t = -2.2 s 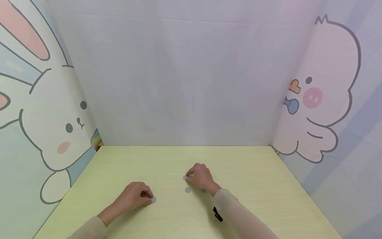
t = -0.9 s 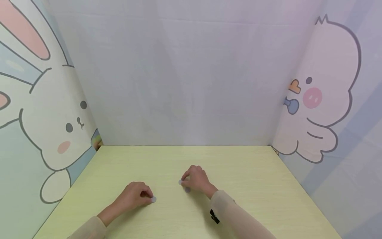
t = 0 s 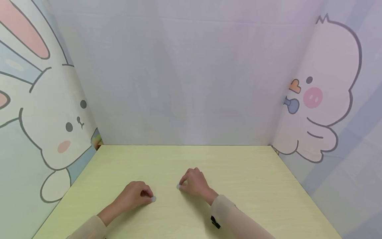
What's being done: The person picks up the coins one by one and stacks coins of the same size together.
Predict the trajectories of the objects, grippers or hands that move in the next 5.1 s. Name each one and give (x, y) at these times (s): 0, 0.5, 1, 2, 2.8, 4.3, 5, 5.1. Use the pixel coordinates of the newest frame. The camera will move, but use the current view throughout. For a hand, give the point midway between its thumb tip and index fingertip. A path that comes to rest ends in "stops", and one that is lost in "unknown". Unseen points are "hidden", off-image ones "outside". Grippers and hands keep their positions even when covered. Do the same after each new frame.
medium silver coin: (178, 187) (178, 189) (178, 192) (177, 196) (178, 198) (176, 194) (178, 198) (178, 198)
right hand: (178, 190) (177, 193) (178, 196) (177, 199) (179, 202) (176, 198) (178, 201) (178, 201)

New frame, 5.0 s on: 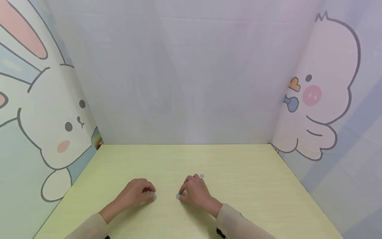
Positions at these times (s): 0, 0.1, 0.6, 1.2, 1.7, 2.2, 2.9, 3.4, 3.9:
left hand: (153, 198) (155, 197) (164, 196) (172, 198) (174, 199) stops
right hand: (178, 200) (178, 200) (177, 199) (178, 199) (179, 199) (179, 199) (181, 197) (187, 189) (191, 189)

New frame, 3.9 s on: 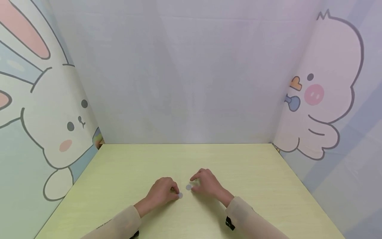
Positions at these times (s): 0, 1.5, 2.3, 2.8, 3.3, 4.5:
medium silver coin: (189, 187) (188, 187) (188, 188) (188, 189) (188, 190) (183, 194)
right hand: (192, 188) (188, 190) (188, 191) (188, 192) (188, 193) (183, 197)

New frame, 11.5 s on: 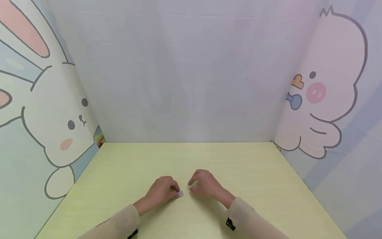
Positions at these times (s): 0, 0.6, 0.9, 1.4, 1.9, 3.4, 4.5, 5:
right hand: (190, 190) (201, 179) (205, 178) (208, 181) (208, 186) (207, 190) stops

